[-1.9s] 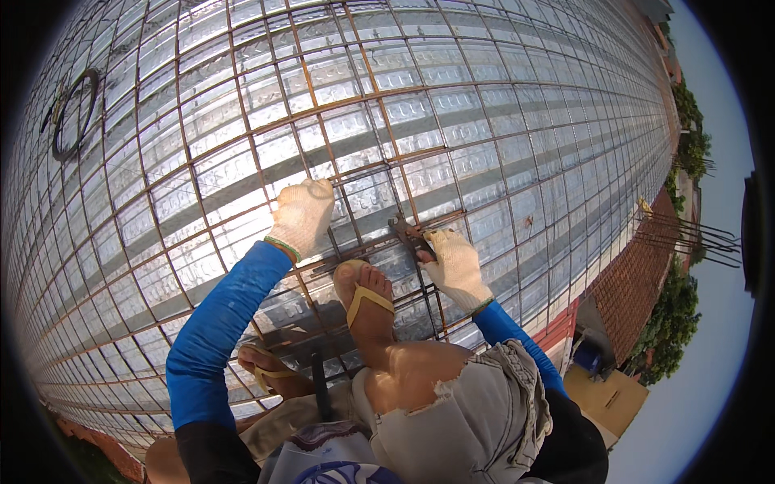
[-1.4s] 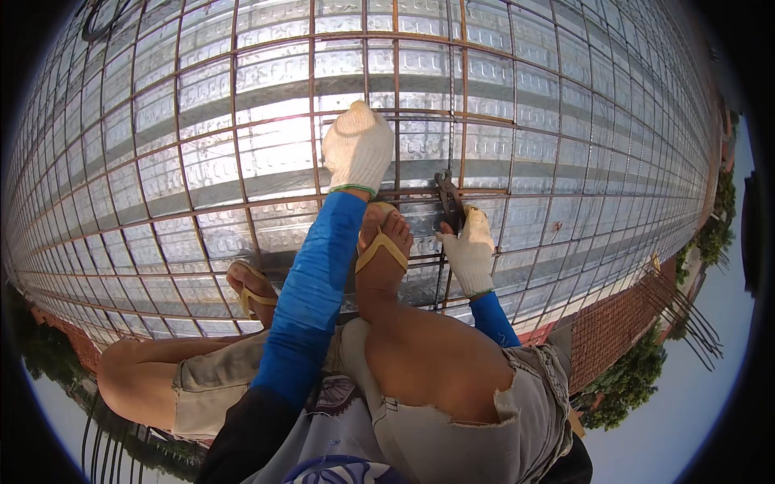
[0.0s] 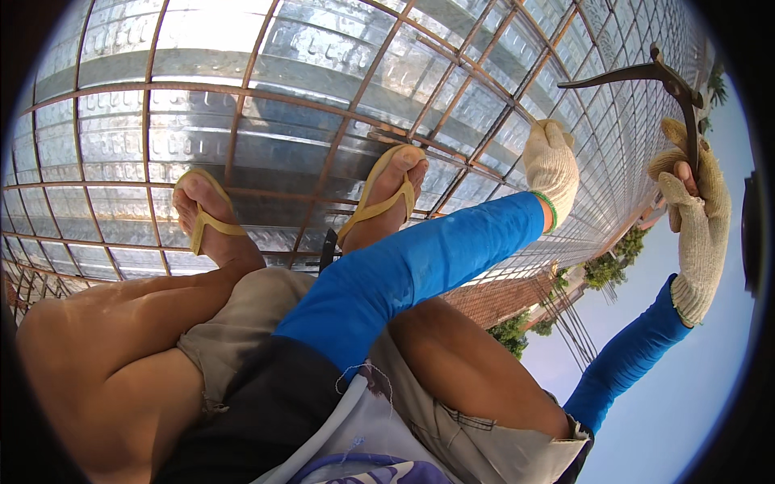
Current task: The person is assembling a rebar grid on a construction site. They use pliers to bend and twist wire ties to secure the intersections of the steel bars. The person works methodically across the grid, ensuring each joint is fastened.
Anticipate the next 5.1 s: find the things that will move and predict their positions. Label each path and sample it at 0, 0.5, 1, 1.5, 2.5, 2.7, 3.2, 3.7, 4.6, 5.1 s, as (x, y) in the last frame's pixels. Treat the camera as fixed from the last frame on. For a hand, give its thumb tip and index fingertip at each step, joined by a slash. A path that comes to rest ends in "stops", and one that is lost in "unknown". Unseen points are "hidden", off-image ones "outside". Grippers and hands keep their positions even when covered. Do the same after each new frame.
rusty long-handled steel pliers: (664, 82) (609, 152) (503, 102) (496, 100) (511, 111) (507, 109) (496, 112) (485, 142) (453, 138) (455, 143)
left hand: (551, 126)/(554, 129) (482, 220)/(465, 216) (493, 123)/(504, 139) (502, 124)/(516, 147) (519, 119)/(528, 143) (518, 124)/(522, 156) (478, 77)/(486, 82) (477, 79)/(472, 97) (480, 95)/(475, 104) (484, 93)/(484, 109)
right hand: (663, 171)/(676, 144) (631, 212)/(635, 184) (535, 134)/(526, 120) (522, 112)/(526, 124) (539, 125)/(519, 113) (532, 142)/(510, 117) (509, 175)/(516, 133) (474, 204)/(494, 158) (443, 206)/(465, 164) (440, 205)/(470, 166)

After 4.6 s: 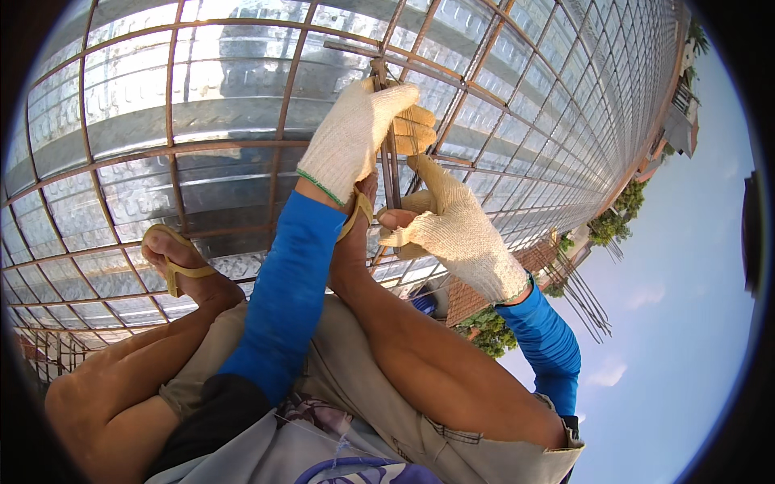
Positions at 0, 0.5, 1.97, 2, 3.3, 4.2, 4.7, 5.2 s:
rusty long-handled steel pliers: (387, 143) (392, 148) (419, 129) (418, 130) (415, 143) (428, 139) (430, 144) (425, 138)
left hand: (412, 86)/(414, 93) (417, 82)/(424, 98) (439, 84)/(428, 104) (440, 84)/(429, 105) (410, 75)/(438, 98) (415, 64)/(442, 93) (422, 70)/(442, 88) (426, 69)/(439, 92)
right hand: (382, 225)/(414, 162) (382, 221)/(420, 164) (434, 198)/(424, 178) (434, 197)/(423, 176) (421, 214)/(415, 200) (428, 204)/(428, 197) (419, 214)/(420, 194) (426, 208)/(424, 202)

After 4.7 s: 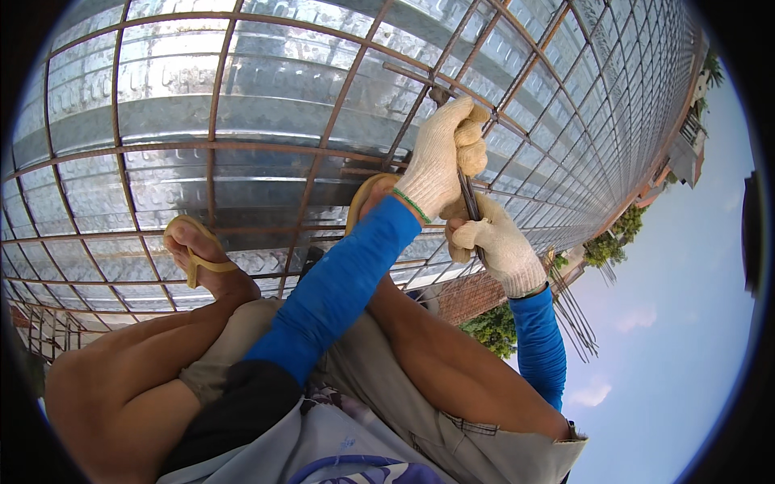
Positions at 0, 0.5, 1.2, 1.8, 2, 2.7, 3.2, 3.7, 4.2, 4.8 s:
rusty long-handled steel pliers: (461, 169) (457, 163) (458, 154) (452, 169) (452, 165) (448, 149) (471, 141) (468, 136) (461, 135) (525, 155)
left hand: (462, 99)/(479, 119) (467, 99)/(474, 121) (465, 97)/(479, 117) (465, 109)/(487, 119) (471, 118)/(477, 118) (462, 120)/(464, 125) (467, 116)/(466, 137) (468, 140)/(473, 165) (462, 136)/(463, 144) (462, 138)/(452, 132)
right hand: (445, 233)/(445, 213) (450, 227)/(448, 221) (445, 217)/(447, 209) (438, 235)/(429, 214) (461, 206)/(451, 193) (458, 199)/(454, 173) (492, 195)/(491, 173) (507, 192)/(506, 168) (484, 199)/(484, 183) (524, 222)/(534, 214)

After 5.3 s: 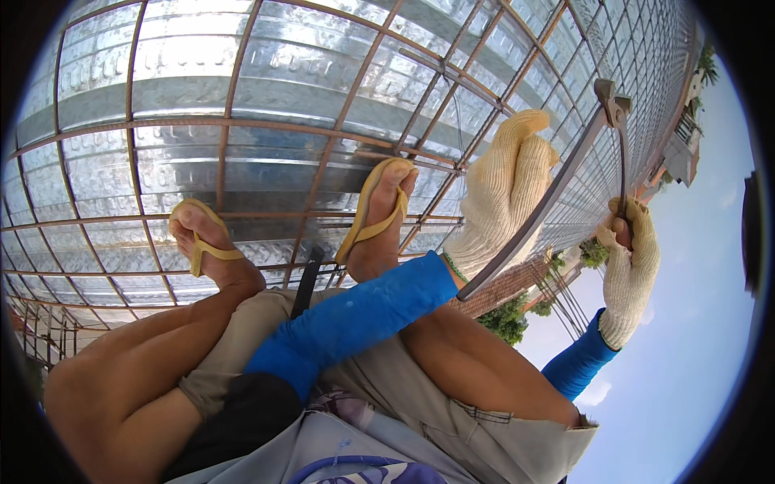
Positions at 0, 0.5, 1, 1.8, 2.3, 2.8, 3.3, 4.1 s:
rusty long-handled steel pliers: (603, 133) (535, 128) (474, 125) (479, 126) (489, 133) (491, 134) (484, 145) (481, 142)
left hand: (545, 149)/(538, 118) (535, 142)/(535, 169) (473, 132)/(480, 161) (479, 109)/(484, 131) (497, 100)/(498, 121) (495, 102)/(495, 111) (492, 107)/(496, 107) (484, 87)/(497, 114)
right hand: (605, 226)/(617, 199) (565, 206)/(564, 179) (521, 185)/(523, 165) (514, 187)/(521, 163) (517, 183)/(525, 161) (511, 189)/(518, 175) (479, 201)/(488, 187) (486, 196)/(495, 191)

